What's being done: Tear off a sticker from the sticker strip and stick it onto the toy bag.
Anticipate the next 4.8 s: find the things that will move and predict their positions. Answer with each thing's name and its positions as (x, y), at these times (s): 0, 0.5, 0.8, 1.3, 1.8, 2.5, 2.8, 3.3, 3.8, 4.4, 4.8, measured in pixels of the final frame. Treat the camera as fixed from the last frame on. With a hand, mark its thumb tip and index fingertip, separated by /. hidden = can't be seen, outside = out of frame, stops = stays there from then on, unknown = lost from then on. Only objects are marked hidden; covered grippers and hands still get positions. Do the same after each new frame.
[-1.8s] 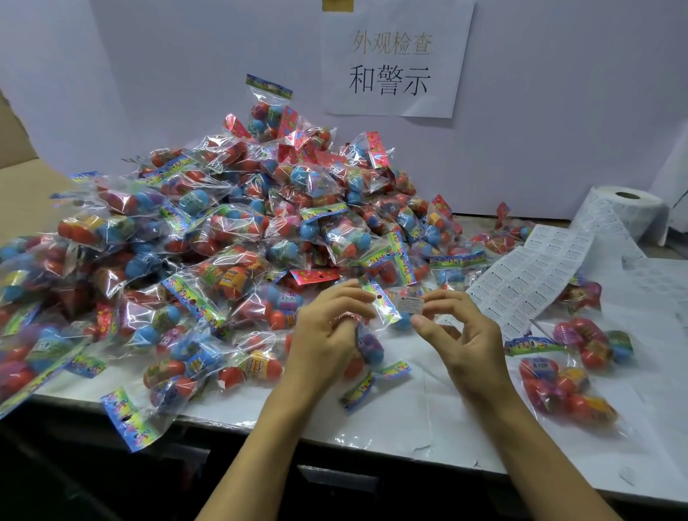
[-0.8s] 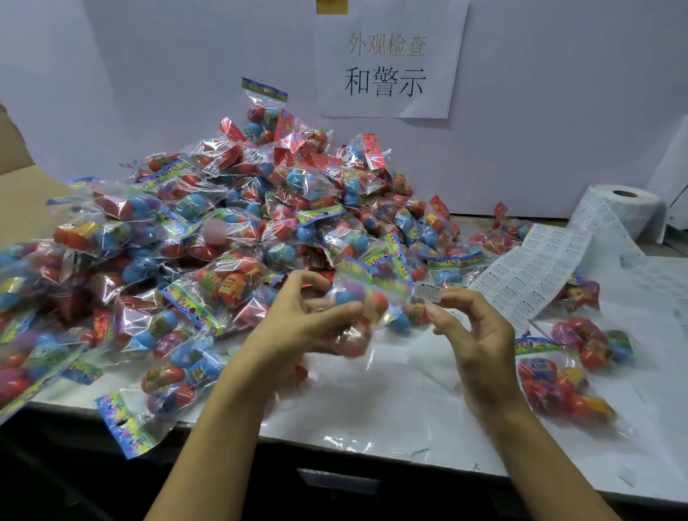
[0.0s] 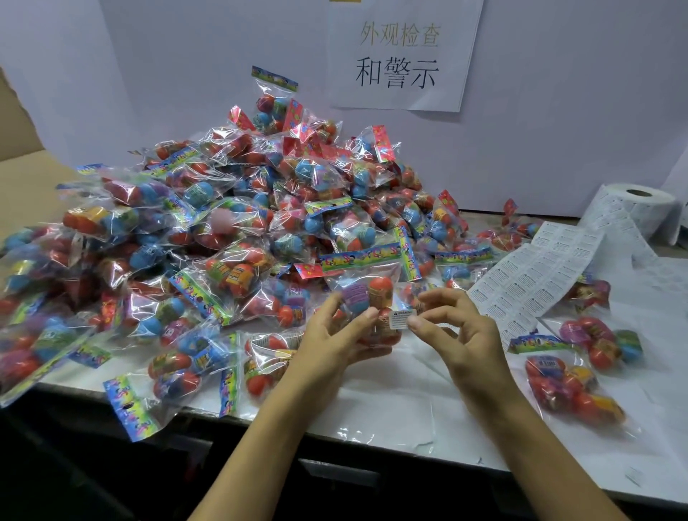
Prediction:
clear bag of toy eggs with colorful header: (365, 299) (366, 301) (365, 300) (367, 299) (370, 297) (374, 298) (376, 296) (378, 300) (374, 299) (375, 298) (379, 302)
small white printed sticker: (402, 320) (393, 327) (393, 327) (392, 329) (394, 328) (390, 331) (391, 327) (390, 326) (390, 326) (390, 327) (390, 336)
left hand: (375, 311)/(373, 292) (375, 313)/(376, 296) (375, 312)/(375, 294) (390, 326)/(376, 295) (388, 325)/(376, 292) (394, 334)/(381, 295) (387, 330)/(375, 290) (390, 327)/(378, 299) (377, 325)/(376, 300) (377, 331)/(376, 300) (386, 325)/(379, 301)
right hand: (407, 320)/(413, 332) (402, 328)/(406, 343) (400, 329)/(407, 345) (396, 330)/(408, 346) (409, 309)/(411, 335) (395, 322)/(408, 345) (400, 320)/(404, 343) (397, 320)/(408, 350) (412, 323)/(402, 340) (408, 330)/(403, 346) (396, 323)/(406, 355)

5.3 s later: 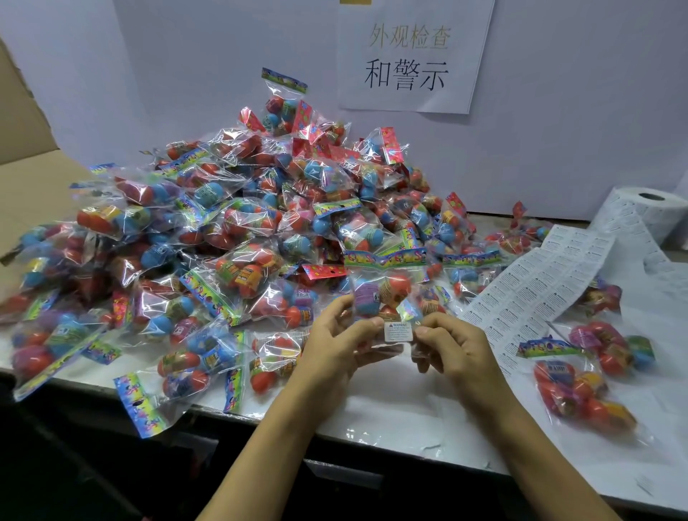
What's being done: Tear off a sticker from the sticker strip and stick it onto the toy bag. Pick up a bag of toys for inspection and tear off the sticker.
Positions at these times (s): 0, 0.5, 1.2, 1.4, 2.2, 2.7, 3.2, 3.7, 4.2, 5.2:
clear bag of toy eggs with colorful header: (384, 299) (363, 303) (385, 302) (385, 302) (402, 308) (511, 346) outside hidden hidden hidden
small white printed sticker: (399, 332) (388, 328) (399, 337) (400, 337) (476, 359) (528, 375) hidden hidden hidden hidden
clear bag of mostly red toy eggs: (575, 389) (575, 389) (575, 389) (575, 389) (575, 389) (575, 389) (575, 389) (575, 389) (575, 389) (384, 316)
left hand: (382, 320)/(379, 305) (362, 296)/(360, 301) (397, 337)/(381, 300) (392, 334)/(380, 298) (394, 325)/(393, 291) (477, 358)/(480, 344) (484, 380)/(477, 353) (480, 380)/(488, 371) (498, 389)/(474, 371) (394, 321)/(378, 269)
right hand: (417, 328)/(413, 348) (397, 340)/(406, 350) (403, 322)/(404, 338) (412, 325)/(406, 340) (411, 323)/(420, 301) (522, 358)/(522, 335) outside outside (518, 348)/(511, 335) (416, 262)/(413, 255)

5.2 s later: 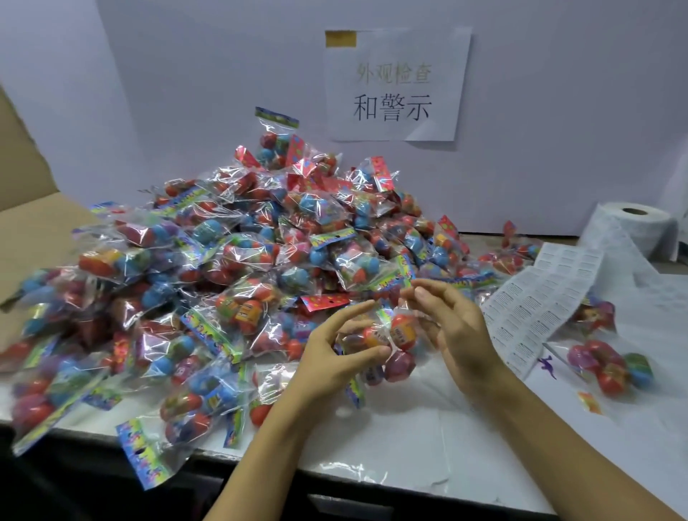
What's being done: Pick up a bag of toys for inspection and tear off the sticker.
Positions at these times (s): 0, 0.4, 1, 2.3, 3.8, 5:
clear bag of mostly red toy eggs: (384, 348) (371, 323) (379, 367) (391, 332) stops
left hand: (394, 352)/(376, 299) (342, 309)/(353, 302) (366, 338)/(372, 330) (386, 368)/(377, 332) (368, 331)/(366, 345) (359, 330)/(355, 350)
right hand: (411, 291)/(409, 283) (408, 320)/(395, 318) (394, 325)/(384, 349) (415, 309)/(396, 327) (412, 320)/(411, 318) (409, 326)/(415, 307)

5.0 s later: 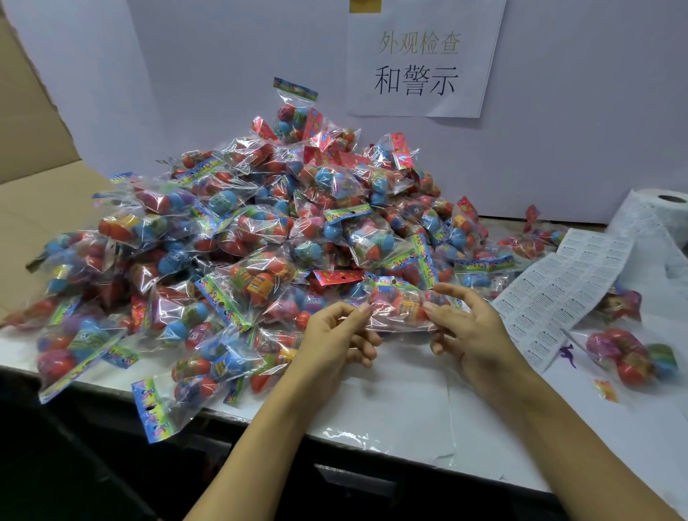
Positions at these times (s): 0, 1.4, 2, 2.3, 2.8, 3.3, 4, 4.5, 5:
clear bag of mostly red toy eggs: (400, 306) (389, 312) (397, 310) (397, 307) (384, 304) (416, 321) (387, 331) stops
left hand: (371, 305)/(366, 325) (363, 293)/(376, 302) (396, 322)/(395, 312) (395, 322)/(392, 309) (402, 337)/(381, 305) (382, 309)/(378, 303) (366, 297)/(368, 298) (361, 295)/(363, 300) (361, 295)/(363, 298)
right hand: (422, 305)/(429, 287) (437, 287)/(431, 291) (408, 318)/(403, 302) (405, 317)/(406, 301) (403, 315)/(402, 302) (403, 321)/(400, 310) (432, 298)/(419, 298) (453, 299)/(446, 292) (431, 301)/(431, 295)

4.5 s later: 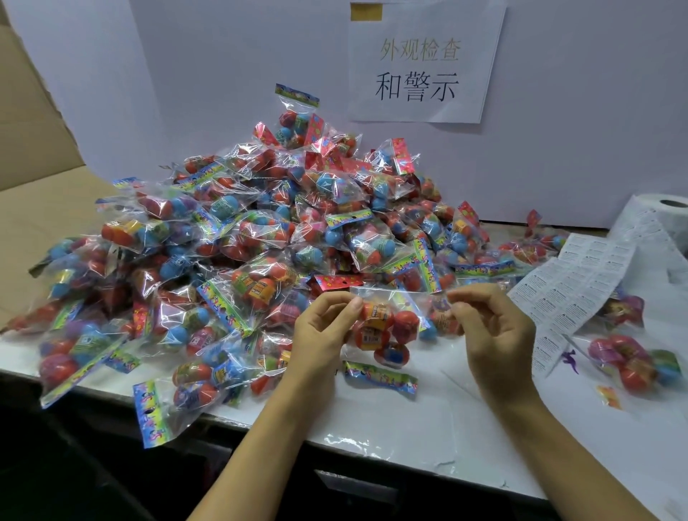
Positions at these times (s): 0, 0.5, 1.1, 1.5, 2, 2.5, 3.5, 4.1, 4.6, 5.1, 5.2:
clear bag of mostly red toy eggs: (385, 336) (386, 335) (385, 344) (389, 347) (382, 347) (391, 338) (379, 303) (370, 307) (386, 294) (391, 288) (391, 286)
left hand: (362, 300)/(364, 305) (361, 301)/(364, 303) (366, 308)/(364, 313) (366, 302)/(372, 308) (360, 297)/(370, 303) (369, 306)/(384, 308) (360, 296)/(351, 288) (358, 302)/(356, 283) (389, 339)/(380, 305) (378, 330)/(377, 303) (376, 329)/(376, 299)
right hand: (454, 304)/(447, 297) (432, 306)/(431, 301) (431, 305)/(429, 312) (433, 301)/(423, 300) (430, 302)/(416, 304) (433, 301)/(417, 303) (400, 354)/(404, 350) (411, 316)/(392, 321) (408, 327)/(407, 293) (420, 323)/(405, 296) (420, 326)/(409, 293)

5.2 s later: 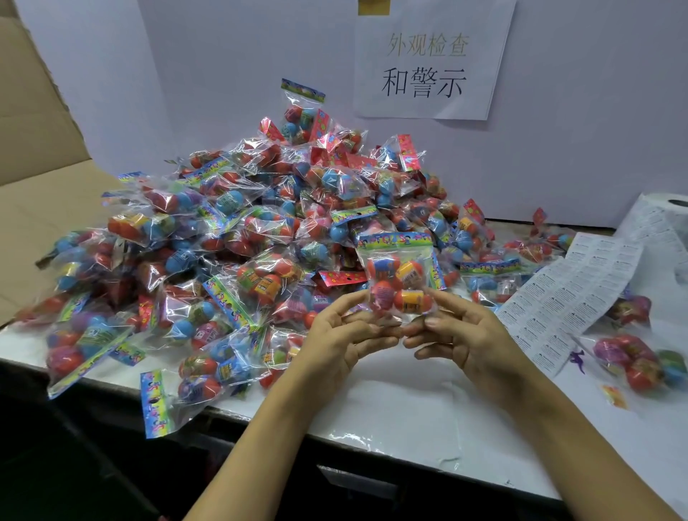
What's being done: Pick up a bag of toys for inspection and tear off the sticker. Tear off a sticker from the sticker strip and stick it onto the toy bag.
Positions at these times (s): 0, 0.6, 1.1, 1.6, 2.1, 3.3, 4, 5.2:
clear bag of mostly red toy eggs: (398, 281) (364, 297) (354, 301) stops
long white sticker strip: (565, 293) (565, 293) (565, 293) (565, 289) (530, 289) (517, 288) (519, 291) (534, 299)
small white printed sticker: hidden hidden hidden hidden hidden hidden (424, 314) (463, 297)
left hand: (381, 325)/(381, 296) (360, 311)/(362, 278) (429, 353)/(422, 346) (467, 353)/(434, 342) (423, 332)/(422, 310) (415, 320)/(417, 314) (423, 311)/(427, 314) (427, 328)/(428, 306)
right hand: (425, 323)/(414, 290) (436, 312)/(432, 307) (453, 300)/(450, 309) (470, 295)/(465, 308) (469, 297)/(464, 278) (423, 318)/(424, 309) (427, 316)/(424, 313) (470, 286)/(466, 289)

